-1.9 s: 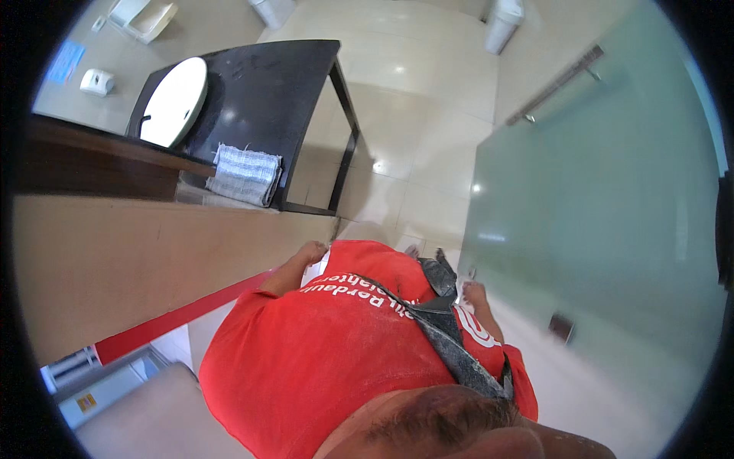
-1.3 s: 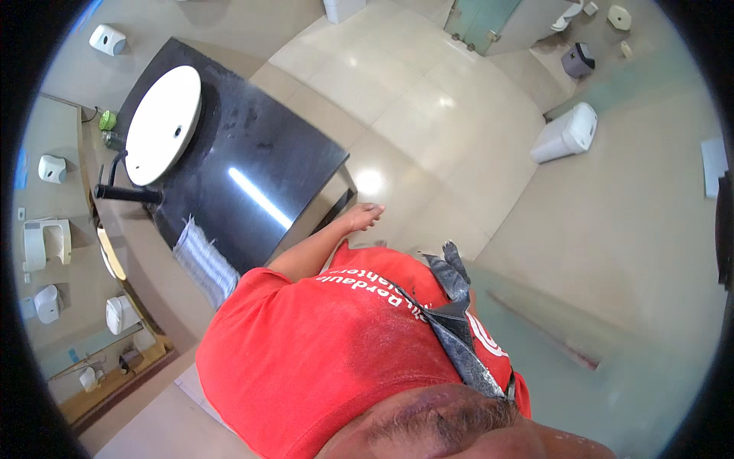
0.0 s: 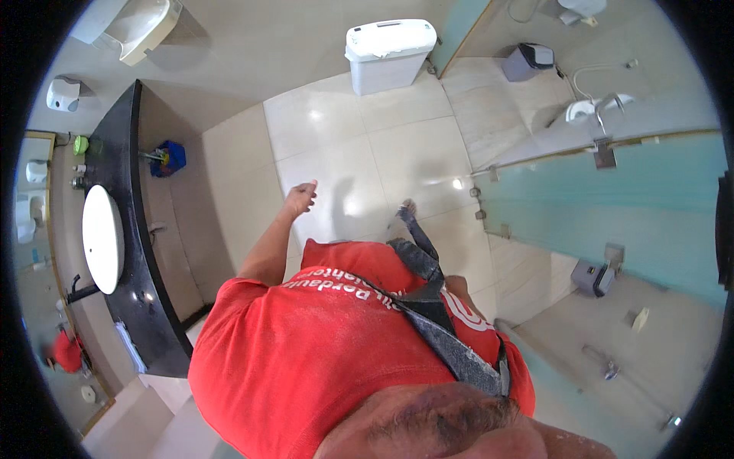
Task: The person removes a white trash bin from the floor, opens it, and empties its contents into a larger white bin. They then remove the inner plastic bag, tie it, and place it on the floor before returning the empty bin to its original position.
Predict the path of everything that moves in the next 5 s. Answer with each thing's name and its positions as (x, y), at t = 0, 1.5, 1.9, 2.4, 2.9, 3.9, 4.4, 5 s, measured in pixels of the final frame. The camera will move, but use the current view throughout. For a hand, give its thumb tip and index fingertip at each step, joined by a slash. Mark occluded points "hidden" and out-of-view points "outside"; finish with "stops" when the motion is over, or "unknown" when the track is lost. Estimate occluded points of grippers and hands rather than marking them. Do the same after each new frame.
white trash bin body: (387, 72) (387, 72) (401, 92) (400, 85) (404, 81) (404, 93) (404, 114) (407, 107)
white trash bin lid: (390, 38) (390, 38) (407, 52) (413, 65) (414, 61) (408, 73) (390, 83) (386, 82)
left hand: (321, 182)/(319, 189) (384, 140)/(382, 160) (385, 72)/(376, 80) (374, 72)/(362, 74) (374, 69)/(364, 68) (353, 79)/(363, 92) (349, 102)/(355, 114) (345, 95)/(351, 107)
right hand: (447, 283)/(449, 283) (409, 51)/(402, 35) (415, 65)/(406, 47) (423, 79)/(412, 60) (420, 71)/(413, 57) (425, 65)/(418, 60) (397, 67)/(392, 65) (395, 70)/(398, 67)

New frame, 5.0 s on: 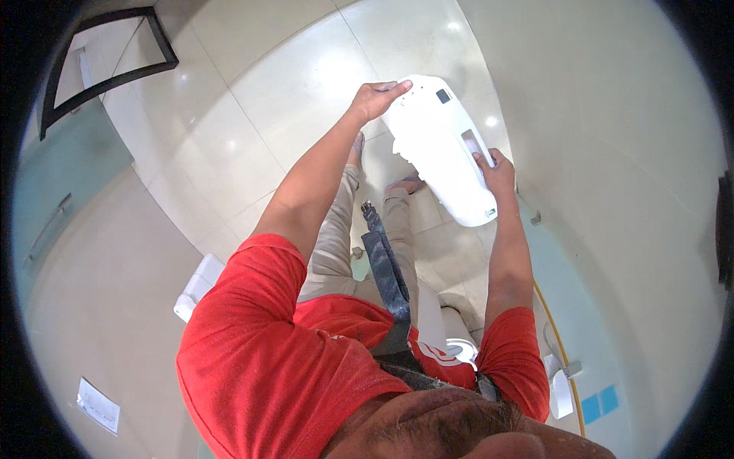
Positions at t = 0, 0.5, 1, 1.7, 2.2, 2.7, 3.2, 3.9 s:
white trash bin body: (434, 154) (433, 151) (431, 147) (402, 125) (405, 118) (391, 127) (401, 132) (414, 139)
white trash bin lid: (444, 149) (441, 145) (440, 141) (406, 114) (344, 119) (331, 146) (368, 142) (422, 130)
left hand: (410, 84)/(399, 89) (427, 76)/(404, 80) (431, 62)/(406, 68) (359, 17)/(349, 30) (278, 37)/(286, 50) (278, 52)/(284, 67) (313, 61)/(316, 67) (394, 53)/(375, 57)
right hand: (475, 154)/(484, 156) (471, 154)/(477, 156) (499, 170)/(483, 170) (458, 185)/(449, 176) (384, 191)/(415, 176) (357, 227)/(385, 206) (398, 216)/(421, 197) (453, 205)/(447, 197)

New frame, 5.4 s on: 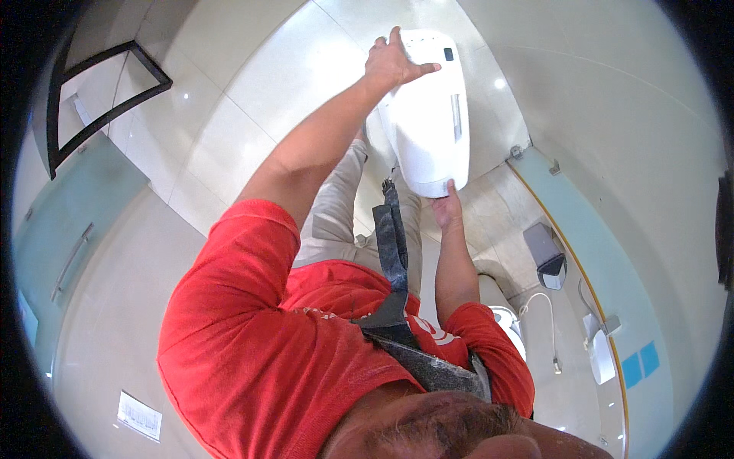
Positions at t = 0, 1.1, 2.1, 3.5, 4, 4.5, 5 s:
white trash bin body: (421, 120) (385, 114) (391, 87) (386, 96) (381, 89) (373, 103) (381, 103)
white trash bin lid: (428, 111) (390, 107) (417, 108) (406, 118) (400, 118) (409, 123) (417, 120)
left hand: (433, 72)/(395, 33) (390, 64)/(356, 30) (393, 133)/(377, 123) (378, 181)/(372, 178) (385, 182)/(369, 177) (379, 184)/(387, 185) (374, 183)/(391, 193)
right hand: (451, 180)/(442, 174) (403, 150)/(439, 125) (433, 132)/(441, 134) (427, 127)/(434, 138) (403, 66)/(434, 14) (411, 82)/(429, 18) (418, 79)/(438, 15)

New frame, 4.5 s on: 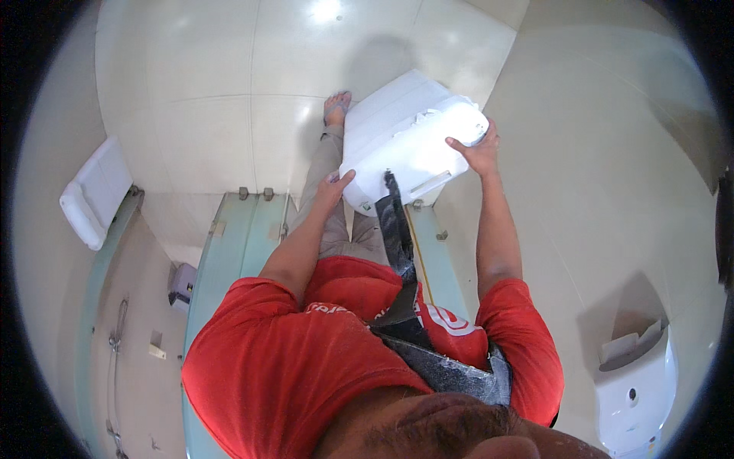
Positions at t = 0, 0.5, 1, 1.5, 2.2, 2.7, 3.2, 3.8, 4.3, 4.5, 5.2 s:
white trash bin lid: (415, 155) (417, 155) (416, 154) (420, 168) (433, 182) (435, 182) (438, 182) (425, 166) stops
left hand: (353, 173)/(345, 172) (341, 166)/(336, 177) (344, 171)/(341, 178) (355, 199)/(346, 197) (367, 227)/(365, 221) (371, 226)/(368, 222) (372, 225)/(371, 219) (358, 185)/(353, 190) (364, 187)/(355, 182) (367, 194)/(355, 181) (369, 192)/(352, 176)
right hand: (448, 141)/(490, 119) (451, 142)/(493, 121) (453, 141)/(491, 125) (485, 136)/(495, 138) (504, 155)/(493, 146) (492, 158)/(496, 152) (488, 156)/(500, 156) (472, 139)/(496, 143) (485, 151)/(486, 155) (473, 146)/(490, 149) (454, 154)/(476, 153)

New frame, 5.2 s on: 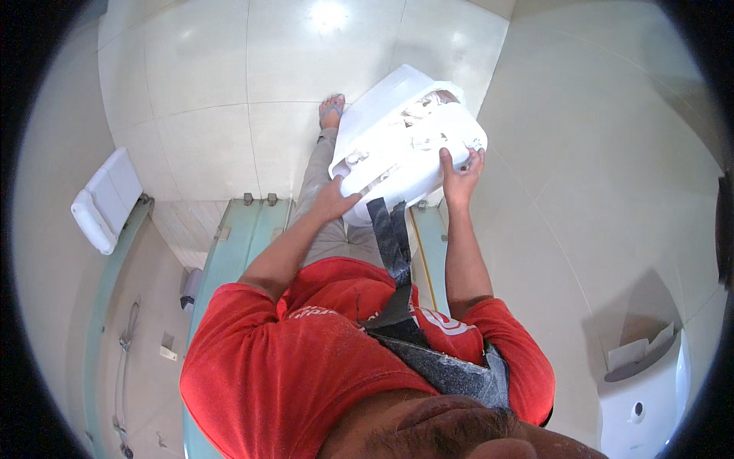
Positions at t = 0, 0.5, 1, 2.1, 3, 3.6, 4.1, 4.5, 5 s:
white trash bin lid: (414, 163) (413, 166) (415, 162) (413, 170) (409, 183) (419, 182) stops
left hand: (359, 194)/(344, 178) (357, 189)/(342, 174) (357, 184)/(348, 162) (355, 186)/(347, 169) (354, 190)/(347, 177) (366, 185)/(354, 165) (372, 193)/(361, 177) (368, 186)/(359, 166) (366, 189)/(360, 177)
right hand: (442, 150)/(468, 148) (452, 153)/(470, 152) (462, 159)/(475, 157) (470, 171)/(471, 176) (459, 180)/(471, 166) (469, 158)/(482, 149) (461, 159)/(474, 148) (457, 162)/(472, 156) (456, 154)/(471, 145)

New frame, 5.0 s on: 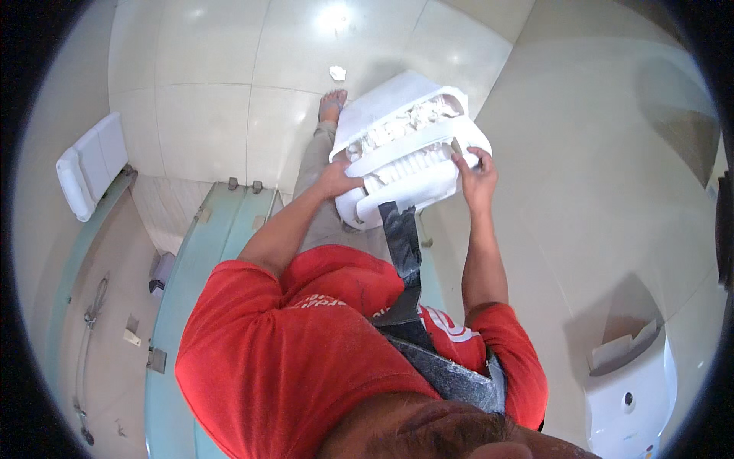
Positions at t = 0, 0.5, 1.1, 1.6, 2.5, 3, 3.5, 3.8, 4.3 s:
white trash bin lid: (413, 173) (416, 174) (421, 168) (424, 176) (466, 184) (455, 198) (447, 194) (472, 216) (464, 205)
left hand: (361, 181)/(355, 169) (370, 182)/(362, 171) (369, 181)/(360, 174) (370, 192)/(362, 180) (433, 192)/(418, 177) (428, 201)/(411, 205) (348, 196)/(345, 193) (333, 174)/(329, 167) (321, 166)/(317, 160)
right hand: (456, 154)/(470, 148) (460, 136)/(475, 132) (474, 154)/(489, 148) (477, 167)/(491, 160) (460, 211)/(464, 203) (455, 228)/(465, 215) (467, 214)/(471, 201) (491, 232)/(500, 219) (498, 220)/(493, 197)

